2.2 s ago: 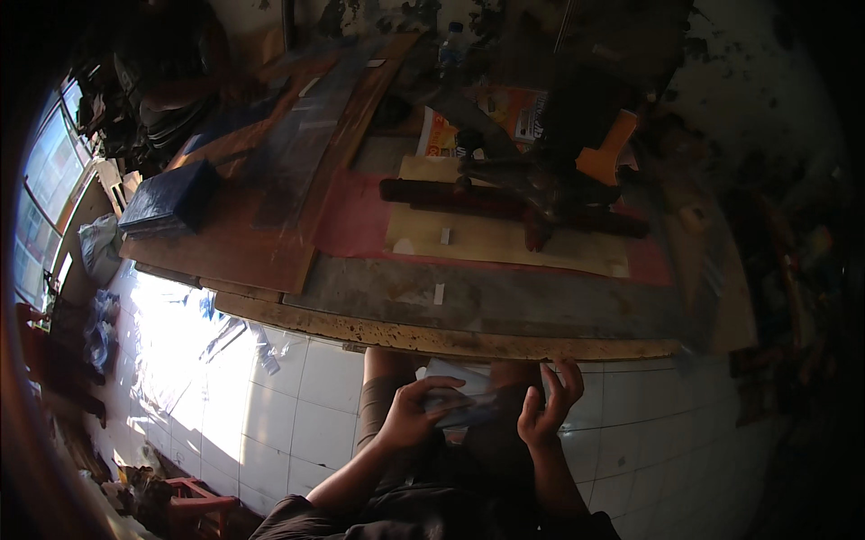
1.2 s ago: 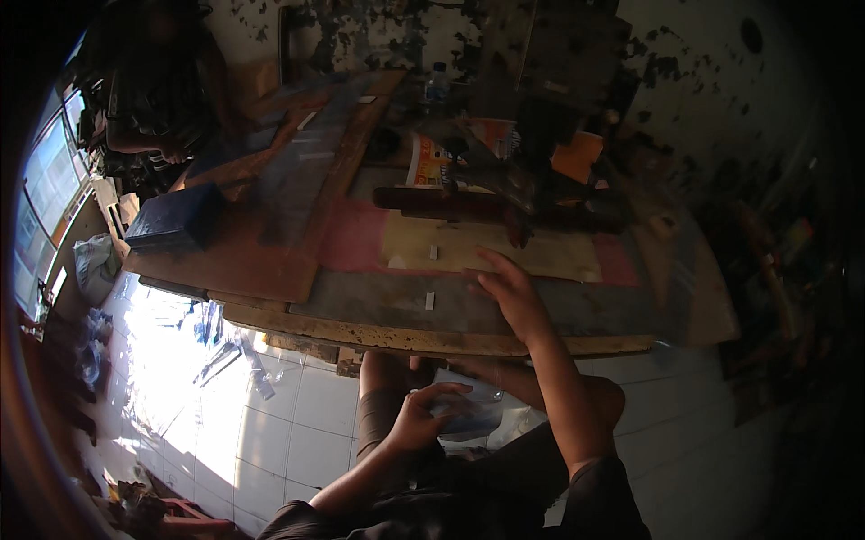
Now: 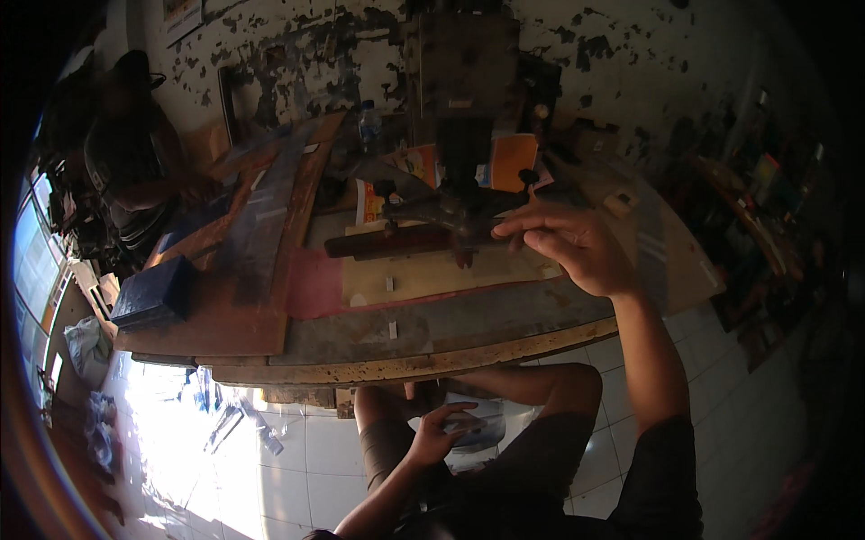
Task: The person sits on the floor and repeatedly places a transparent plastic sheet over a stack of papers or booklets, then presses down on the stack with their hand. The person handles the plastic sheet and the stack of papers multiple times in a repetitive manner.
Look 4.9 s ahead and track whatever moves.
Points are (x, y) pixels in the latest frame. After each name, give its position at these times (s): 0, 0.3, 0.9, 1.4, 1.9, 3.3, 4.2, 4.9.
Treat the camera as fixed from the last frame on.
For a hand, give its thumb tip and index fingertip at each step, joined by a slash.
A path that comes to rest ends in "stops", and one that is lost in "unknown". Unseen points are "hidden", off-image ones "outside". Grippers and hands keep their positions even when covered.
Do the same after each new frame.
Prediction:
bundle of long clear plastic sheets: (477, 425) (474, 418) (471, 412) (467, 413) (471, 408) (533, 376) stops
left hand: (468, 428)/(472, 408) (462, 423)/(468, 399) (464, 409)/(457, 381) (464, 416)/(458, 385) (465, 419)/(463, 389) (488, 459)/(496, 437) (490, 457)/(501, 433) (493, 457)/(504, 431)
right hand: (522, 245)/(503, 227) (516, 201)/(501, 172) (505, 174)/(496, 151) (524, 278)/(504, 262) (498, 456)/(491, 455) (572, 286)/(582, 269) (576, 281)/(581, 267) (575, 281)/(578, 264)

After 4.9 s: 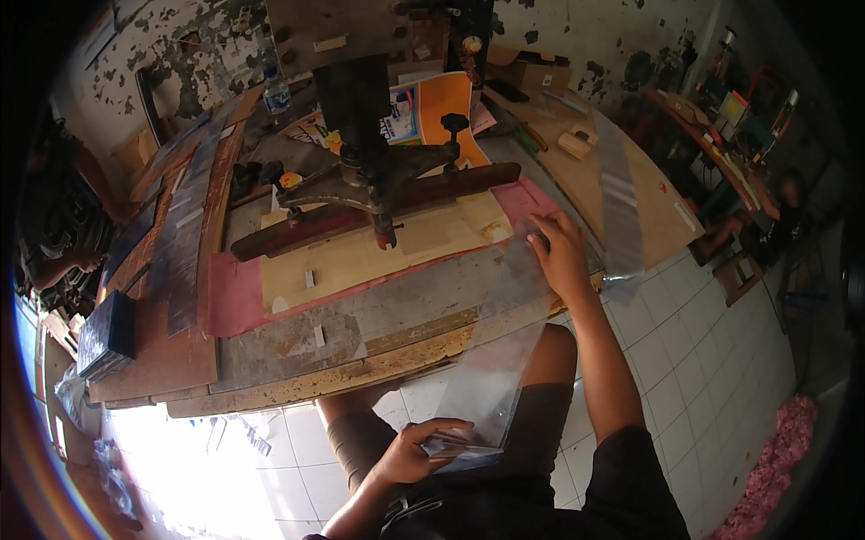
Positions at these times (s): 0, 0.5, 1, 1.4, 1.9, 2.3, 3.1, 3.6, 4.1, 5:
bundle of long clear plastic sheets: (493, 358) (494, 359) (493, 360) (494, 360) (495, 361) (494, 362) (493, 353) (499, 343) (499, 339) (496, 348)
right hand: (532, 239)/(534, 218) (532, 241)/(530, 223) (531, 238)/(530, 217) (532, 238)/(530, 220) (533, 238)/(530, 223) (533, 236)/(532, 222) (534, 234)/(539, 224) (573, 242)/(553, 222) (570, 242)/(554, 221) (534, 230)/(534, 221)

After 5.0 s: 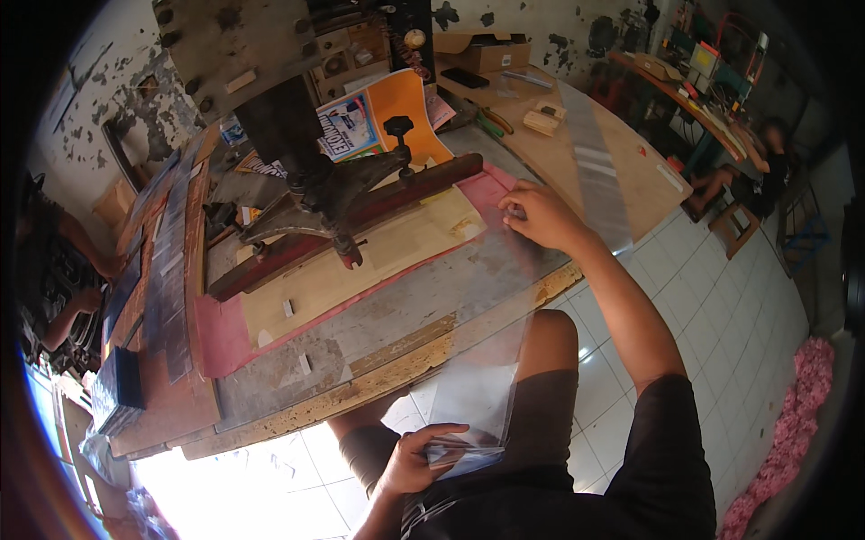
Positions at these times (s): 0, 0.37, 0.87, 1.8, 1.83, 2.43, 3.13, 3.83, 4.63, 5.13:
right hand: (509, 220)/(507, 210) (509, 220)/(506, 212) (509, 221)/(505, 211) (508, 219)/(507, 211) (508, 218)/(507, 211) (514, 224)/(507, 218) (520, 240)/(516, 229) (518, 239)/(513, 218) (514, 230)/(516, 227) (528, 271)/(531, 268)

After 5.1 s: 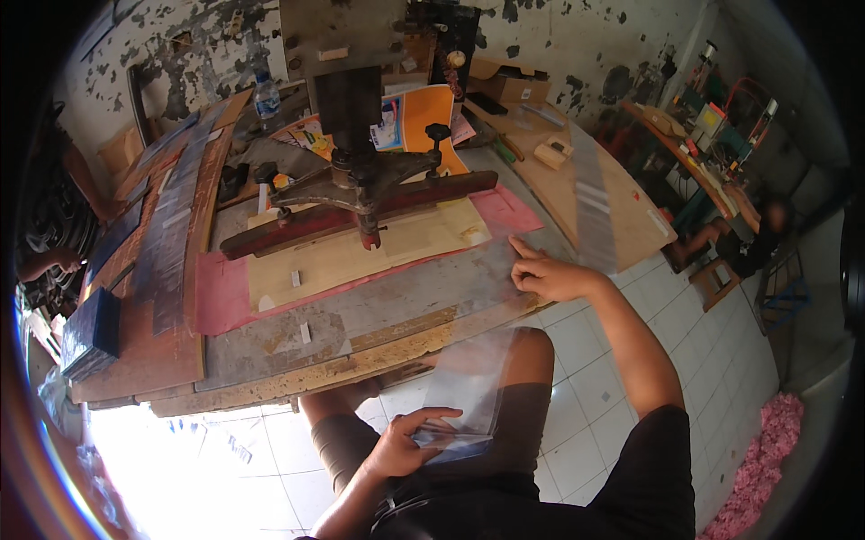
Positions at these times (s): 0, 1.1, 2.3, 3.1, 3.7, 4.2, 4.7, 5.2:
bundle of long clear plastic sheets: (477, 356) (466, 381) (418, 412) (424, 416) (428, 437) (417, 418) (427, 420) (432, 423)
left hand: (448, 445)/(456, 414) (447, 465)/(459, 435) (428, 426)/(409, 388) (431, 430)/(434, 418) (419, 473)/(423, 471) (423, 440)/(415, 403) (420, 437)/(427, 424) (429, 447)/(436, 443)
right hand: (520, 282)/(522, 280) (494, 380)/(495, 369) (435, 442)/(420, 427) (466, 391)/(472, 364) (493, 355)/(500, 342) (441, 452)/(432, 429) (453, 514)/(431, 503) (457, 393)/(449, 385)

